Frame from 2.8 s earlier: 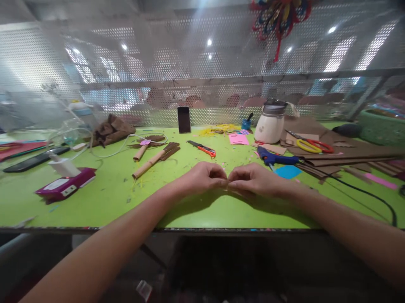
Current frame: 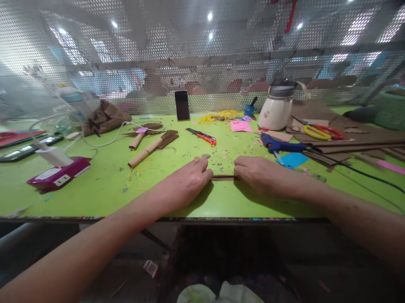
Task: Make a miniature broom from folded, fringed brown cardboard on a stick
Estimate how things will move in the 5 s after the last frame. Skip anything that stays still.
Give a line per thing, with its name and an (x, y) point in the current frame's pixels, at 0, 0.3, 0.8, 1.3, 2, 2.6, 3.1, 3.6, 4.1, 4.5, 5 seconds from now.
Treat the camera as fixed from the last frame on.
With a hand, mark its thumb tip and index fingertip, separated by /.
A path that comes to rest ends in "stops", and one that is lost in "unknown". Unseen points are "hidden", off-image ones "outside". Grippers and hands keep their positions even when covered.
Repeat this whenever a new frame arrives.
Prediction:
pleated brown cardboard piece: (222, 178) (220, 177) (227, 167) (228, 168) (232, 164) (234, 161) (234, 165) (233, 156) (246, 158) (245, 164) (226, 170)
left hand: (204, 178)/(206, 184) (204, 176)/(208, 180) (230, 164)/(223, 182) (231, 170)/(224, 181) (230, 167)/(226, 176) (232, 165)/(228, 173) (232, 170)/(228, 180) (223, 160)/(219, 173) (227, 167)/(225, 180) (230, 156)/(231, 168) (224, 169)/(224, 171)
right hand: (239, 177)/(238, 181) (239, 176)/(240, 180) (241, 166)/(242, 173) (233, 171)/(228, 168) (235, 161)/(243, 168) (239, 157)/(244, 164) (242, 161)/(247, 168) (247, 148)/(253, 156) (246, 172)/(233, 160) (238, 163)/(239, 174) (230, 175)/(232, 180)

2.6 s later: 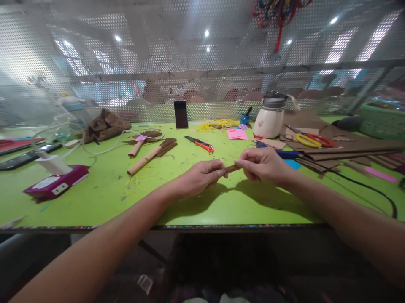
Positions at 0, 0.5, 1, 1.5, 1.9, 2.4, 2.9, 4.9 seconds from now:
pleated brown cardboard piece: (230, 169) (231, 173) (230, 164) (241, 166) (241, 172) (224, 178) (219, 182) (222, 184)
left hand: (229, 173)/(225, 180) (229, 178)/(225, 187) (220, 168)/(217, 181) (224, 175)/(223, 188) (226, 165)/(228, 176) (221, 177)/(221, 179) (213, 182)/(216, 184) (207, 182)/(206, 188)
right hand: (235, 166)/(241, 172) (238, 169)/(244, 175) (243, 157)/(249, 164) (242, 179)/(230, 168) (235, 171)/(236, 182) (228, 182)/(230, 188) (223, 182)/(221, 185) (248, 184)/(241, 188)

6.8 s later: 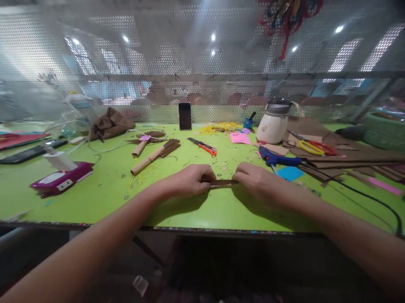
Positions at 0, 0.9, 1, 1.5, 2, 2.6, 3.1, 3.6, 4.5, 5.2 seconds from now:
pleated brown cardboard piece: (223, 183) (232, 172) (233, 171) (233, 171) (232, 170) (231, 174) (231, 173) (230, 165) (230, 154) (232, 159)
left hand: (210, 186)/(215, 186) (234, 176)/(231, 182) (235, 177)/(233, 183) (233, 175)/(230, 183) (227, 175)/(227, 182) (231, 179)/(224, 190) (229, 176)/(231, 183) (221, 169)/(218, 177) (218, 163)/(218, 160) (221, 165)/(217, 171)
right hand: (244, 183)/(239, 188) (234, 170)/(236, 176) (234, 170)/(238, 176) (235, 172)/(237, 173) (236, 171)/(241, 175) (235, 175)/(237, 178) (236, 177)/(232, 179) (242, 163)/(245, 171) (252, 151)/(248, 150) (248, 156)/(242, 148)

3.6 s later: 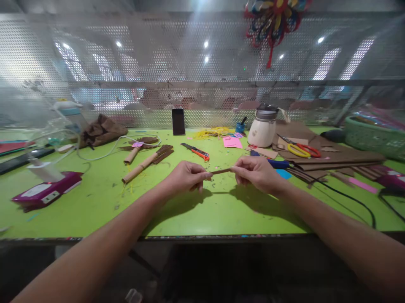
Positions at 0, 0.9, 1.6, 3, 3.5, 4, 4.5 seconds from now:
pleated brown cardboard piece: (221, 172) (220, 162) (223, 166) (221, 168) (222, 167) (224, 168) (224, 172)
left hand: (212, 176)/(210, 184) (209, 171)/(210, 168) (212, 173)/(209, 178) (214, 170)/(207, 179) (215, 171)/(209, 178) (214, 174)/(209, 176) (212, 167)/(213, 177)
right hand: (231, 170)/(235, 177) (240, 159)/(236, 157) (237, 163)/(231, 156) (237, 167)/(231, 157) (237, 166)/(231, 159) (235, 169)/(228, 159) (237, 170)/(227, 171)

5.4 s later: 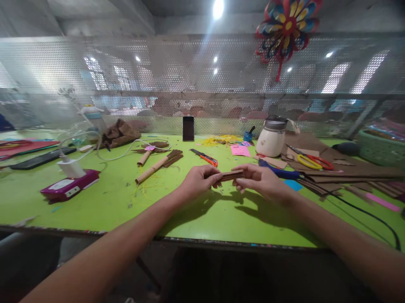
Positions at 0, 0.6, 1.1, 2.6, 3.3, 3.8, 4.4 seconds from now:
pleated brown cardboard piece: (230, 176) (236, 190) (228, 174) (222, 159) (223, 160) (218, 163) (224, 169)
left hand: (224, 177)/(223, 182) (244, 192)/(240, 194) (234, 176)/(233, 177) (214, 162)/(215, 162) (210, 156)/(210, 164) (224, 165)/(218, 170) (227, 168)/(225, 173)
right hand: (239, 182)/(233, 174) (236, 177)/(232, 178) (230, 184)/(224, 183) (232, 158)/(238, 165) (233, 160)/(236, 166) (215, 185)/(216, 188) (224, 165)/(227, 171)

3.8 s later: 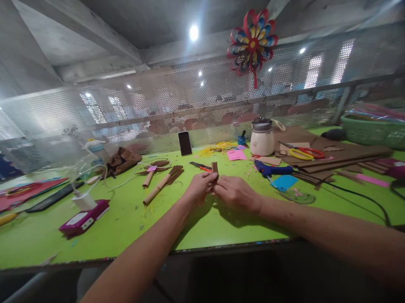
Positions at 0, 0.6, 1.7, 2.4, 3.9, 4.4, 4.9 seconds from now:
pleated brown cardboard piece: (215, 173) (222, 177) (217, 176) (224, 183) (217, 171) (216, 171) (203, 152)
scissors with yellow and red handles: (301, 152) (301, 152) (301, 152) (301, 152) (296, 148) (293, 152) (283, 161)
left hand: (220, 174)/(217, 178) (223, 176)/(223, 181) (208, 167)/(207, 176) (221, 172)/(219, 178) (212, 171)/(213, 175) (213, 169)/(214, 176) (198, 152)/(198, 166)
right hand: (215, 193)/(217, 195) (220, 174)/(225, 178) (217, 184)/(221, 189) (224, 168)/(228, 177) (295, 148)/(299, 144) unknown

